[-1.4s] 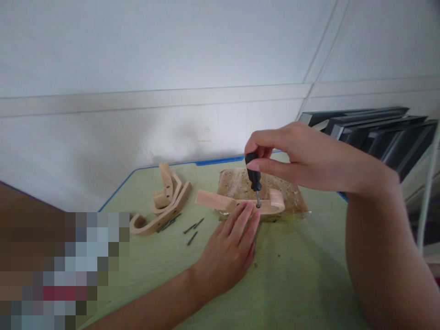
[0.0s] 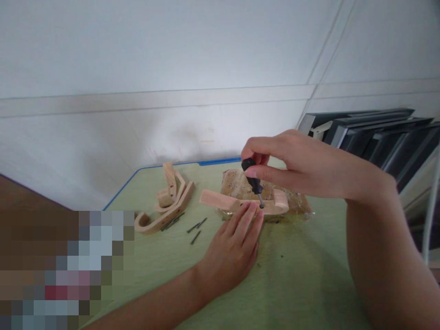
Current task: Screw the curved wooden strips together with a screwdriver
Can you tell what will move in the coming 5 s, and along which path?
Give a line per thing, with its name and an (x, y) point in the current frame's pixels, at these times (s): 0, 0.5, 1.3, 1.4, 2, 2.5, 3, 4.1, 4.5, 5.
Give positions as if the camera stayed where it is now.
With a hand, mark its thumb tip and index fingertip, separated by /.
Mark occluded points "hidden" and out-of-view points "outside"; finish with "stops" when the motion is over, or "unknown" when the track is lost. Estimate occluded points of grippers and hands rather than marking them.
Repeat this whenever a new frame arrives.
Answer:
black-handled screwdriver: (254, 180) (262, 179) (269, 177) (270, 177) (273, 176) (278, 175) (279, 175) (273, 176) (276, 179) (278, 173)
right hand: (252, 172)/(252, 173) (260, 166)/(265, 170) (262, 161)/(293, 167) (263, 159)/(299, 165) (266, 161)/(266, 164) (286, 161)/(269, 160) (287, 163)/(276, 163) (287, 162)/(267, 162) (288, 164)/(275, 162) (288, 155)/(295, 167)

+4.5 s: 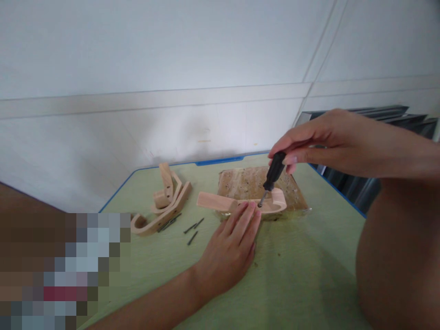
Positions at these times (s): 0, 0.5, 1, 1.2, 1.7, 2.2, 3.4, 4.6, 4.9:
right hand: (284, 160)/(271, 158) (284, 150)/(291, 163) (277, 151)/(297, 164) (272, 151)/(299, 164) (266, 150)/(294, 162) (279, 166)/(258, 162) (267, 158)/(275, 161) (263, 153)/(290, 165) (266, 172)/(264, 173)

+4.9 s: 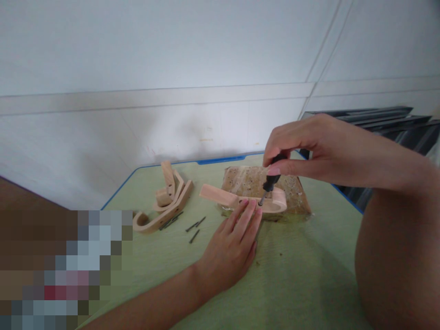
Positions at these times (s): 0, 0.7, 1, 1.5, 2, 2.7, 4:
right hand: (270, 172)/(267, 173) (271, 175)/(264, 169) (265, 167)/(269, 164) (260, 160)/(287, 160) (263, 181)/(257, 181) (278, 171)/(260, 171) (263, 157)/(290, 163)

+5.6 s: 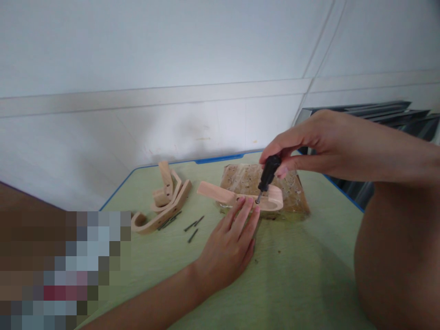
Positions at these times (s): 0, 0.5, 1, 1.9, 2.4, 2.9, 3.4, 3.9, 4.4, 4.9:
right hand: (282, 170)/(260, 170) (267, 154)/(277, 161) (262, 152)/(283, 162) (256, 165)/(254, 168) (273, 167)/(253, 168) (261, 162)/(270, 162) (254, 155)/(284, 162) (246, 158)/(284, 162) (249, 166)/(274, 168) (267, 161)/(263, 165)

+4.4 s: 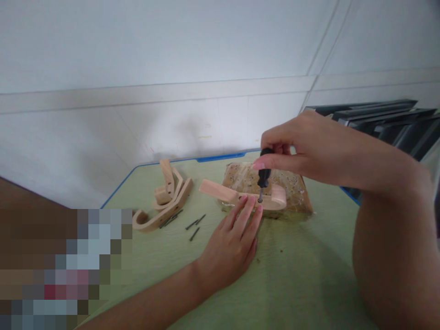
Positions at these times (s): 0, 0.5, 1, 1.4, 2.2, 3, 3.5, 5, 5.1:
right hand: (254, 165)/(278, 167) (272, 160)/(268, 164) (255, 170)/(273, 170) (256, 166)/(290, 168) (266, 162)/(260, 166) (255, 164)/(269, 166) (256, 155)/(289, 160) (250, 170)/(265, 174) (250, 170)/(265, 174)

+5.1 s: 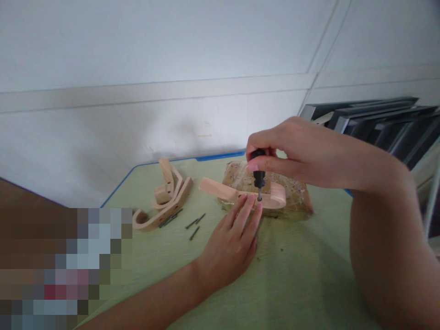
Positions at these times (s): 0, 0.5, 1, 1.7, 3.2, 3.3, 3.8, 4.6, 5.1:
right hand: (249, 167)/(264, 171) (250, 167)/(264, 172) (250, 167)/(262, 171) (249, 167)/(263, 173) (261, 173)/(251, 181) (268, 173)/(253, 182) (276, 171)/(255, 172) (266, 162)/(268, 164) (264, 159)/(279, 162)

